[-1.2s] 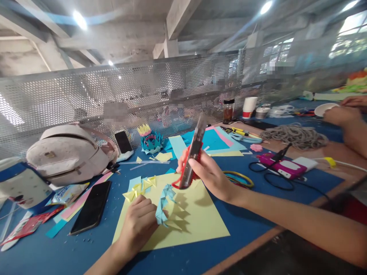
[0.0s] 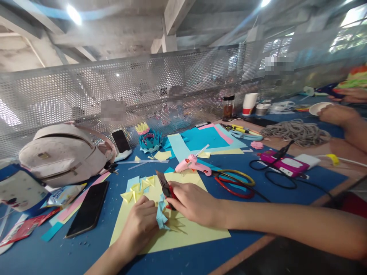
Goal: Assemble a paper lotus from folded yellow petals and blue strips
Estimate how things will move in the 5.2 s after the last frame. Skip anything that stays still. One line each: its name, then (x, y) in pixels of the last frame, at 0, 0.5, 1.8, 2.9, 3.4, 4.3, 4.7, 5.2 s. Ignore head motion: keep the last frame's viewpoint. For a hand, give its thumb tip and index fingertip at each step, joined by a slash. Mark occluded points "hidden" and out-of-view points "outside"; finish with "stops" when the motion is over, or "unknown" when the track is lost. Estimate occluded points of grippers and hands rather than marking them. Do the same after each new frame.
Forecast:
blue paper ring with yellow petals: (163, 212) (163, 211) (164, 203) (143, 187) (134, 181) (135, 179) (136, 178) (134, 176)
red and black utility knife: (166, 189) (166, 186) (166, 156) (157, 167) stops
folded yellow paper petal: (151, 215) (151, 215) (151, 215) (151, 215) (151, 215) (167, 224) (170, 222) (165, 214)
left hand: (164, 214)/(163, 225) (163, 213)/(162, 225) (157, 210)/(161, 219) (141, 191)/(139, 191) (128, 185)/(131, 186) (129, 183)/(128, 190) (132, 184)/(130, 184) (137, 187)/(132, 183)
right hand: (168, 198)/(167, 194) (168, 197)/(169, 195) (169, 165)/(171, 167) (151, 193)/(157, 194) (154, 184)/(155, 187) (167, 227)/(162, 219) (167, 220)/(163, 221) (164, 216)/(164, 211)

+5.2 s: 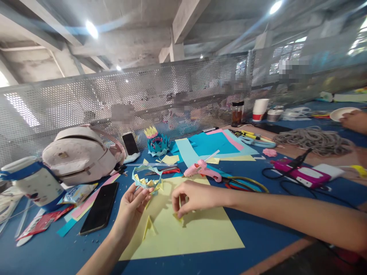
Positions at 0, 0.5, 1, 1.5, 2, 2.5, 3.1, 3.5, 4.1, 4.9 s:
blue paper ring with yellow petals: (147, 179) (151, 181) (163, 198) (168, 194) (166, 192) (165, 194) (164, 199) stops
folded yellow paper petal: (179, 217) (177, 198) (183, 193) (179, 202) (178, 194) (177, 195) (176, 198) stops
left hand: (151, 189)/(145, 186) (155, 192)/(152, 189) (165, 208)/(167, 211) (170, 206)/(169, 207) (168, 195)/(165, 196) (168, 197)/(162, 203) stops
right hand: (177, 220)/(176, 215) (177, 201)/(178, 198) (185, 191)/(182, 193) (180, 199)/(178, 200) (178, 205)/(171, 195) (177, 206)/(171, 200) (175, 209)/(172, 198) (175, 212)/(171, 203) (174, 213)/(173, 199) (174, 213)/(173, 199)

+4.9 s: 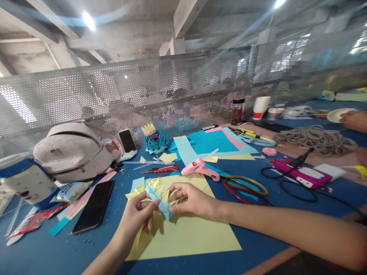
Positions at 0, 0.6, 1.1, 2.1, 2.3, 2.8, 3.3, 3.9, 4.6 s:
folded yellow paper petal: (173, 201) (171, 198) (173, 195) (193, 205) stops
pink hot glue gun: (199, 167) (199, 167) (199, 167) (199, 167) (199, 167) (197, 160) (190, 182) stops
left hand: (162, 198)/(157, 205) (157, 194)/(155, 202) (158, 195)/(156, 197) (157, 210)/(164, 209) (159, 211)/(165, 212) (156, 208)/(159, 206) (150, 202)/(160, 202) stops
right hand: (169, 214)/(168, 199) (169, 212)/(168, 199) (172, 204)/(170, 197) (197, 204)/(188, 194) (207, 186)/(210, 189) (199, 168)/(200, 171) (191, 191)/(188, 188) (191, 191)/(187, 185) (190, 189)/(185, 182)

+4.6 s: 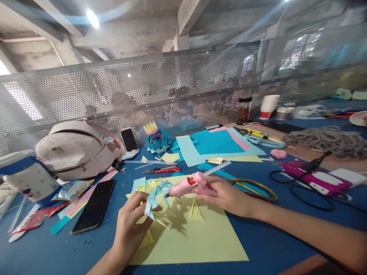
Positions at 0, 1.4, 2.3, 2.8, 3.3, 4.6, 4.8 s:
blue paper ring with yellow petals: (158, 201) (158, 198) (159, 201) (157, 198) (155, 196) (148, 197) (149, 197)
pink hot glue gun: (193, 185) (194, 186) (195, 186) (195, 185) (195, 186) (212, 160) (215, 162)
left hand: (149, 206)/(161, 208) (148, 206)/(160, 207) (150, 206)/(161, 210) (148, 207)/(160, 208) (147, 205)/(157, 206) (146, 205)/(153, 205) (146, 206)/(154, 207)
right hand: (194, 194)/(188, 186) (196, 195)/(195, 190) (196, 195)/(195, 192) (196, 195)/(194, 190) (197, 195)/(200, 196) (214, 167)/(212, 165) (219, 168)/(221, 169)

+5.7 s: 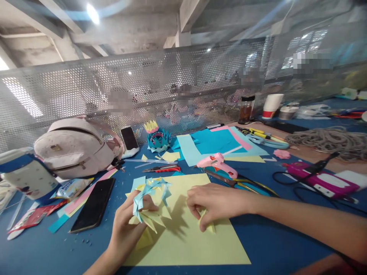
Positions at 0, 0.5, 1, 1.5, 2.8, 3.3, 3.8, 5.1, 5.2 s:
blue paper ring with yellow petals: (151, 201) (153, 202) (162, 206) (165, 203) (162, 201) stops
folded yellow paper petal: (205, 220) (201, 215) (179, 202) (176, 212) (176, 205) (176, 203) (176, 200) (175, 203) (175, 203)
left hand: (150, 209)/(156, 212) (153, 210)/(158, 212) (156, 216)/(166, 218) (165, 217)/(164, 222) (170, 210)/(166, 206) (168, 208)/(163, 203) stops
right hand: (199, 229)/(202, 219) (194, 229)/(196, 220) (182, 197)/(182, 200) (178, 208)/(178, 209) (174, 207)/(175, 207) (174, 220)/(173, 204) (174, 212)/(174, 201) (173, 205)/(175, 203) (173, 205)/(175, 203)

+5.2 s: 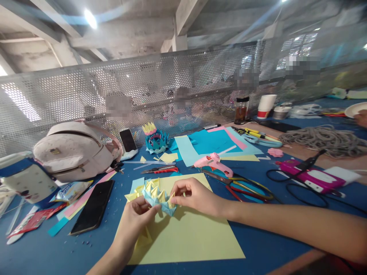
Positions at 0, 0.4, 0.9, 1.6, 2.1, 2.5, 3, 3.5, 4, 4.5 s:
blue paper ring with yellow petals: (159, 199) (158, 198) (157, 220) (171, 233) (173, 235) (180, 239) (185, 240) (185, 243) (188, 242) (185, 238)
left hand: (165, 205)/(162, 204) (163, 203)/(159, 207) (158, 232)/(162, 232) (157, 248)/(166, 235) (157, 250)/(167, 239) (164, 259)/(168, 247) (164, 247)/(171, 240) (165, 252)/(172, 241) (170, 258)/(176, 247) (165, 218)/(163, 215)
right hand: (169, 203)/(172, 201) (168, 201)/(172, 202) (177, 203)/(176, 208) (175, 212)/(180, 214) (176, 213)/(182, 215) (168, 213)/(176, 210) (167, 217)/(176, 210) (167, 220)/(180, 212) (167, 218)/(172, 217) (175, 211)/(177, 210)

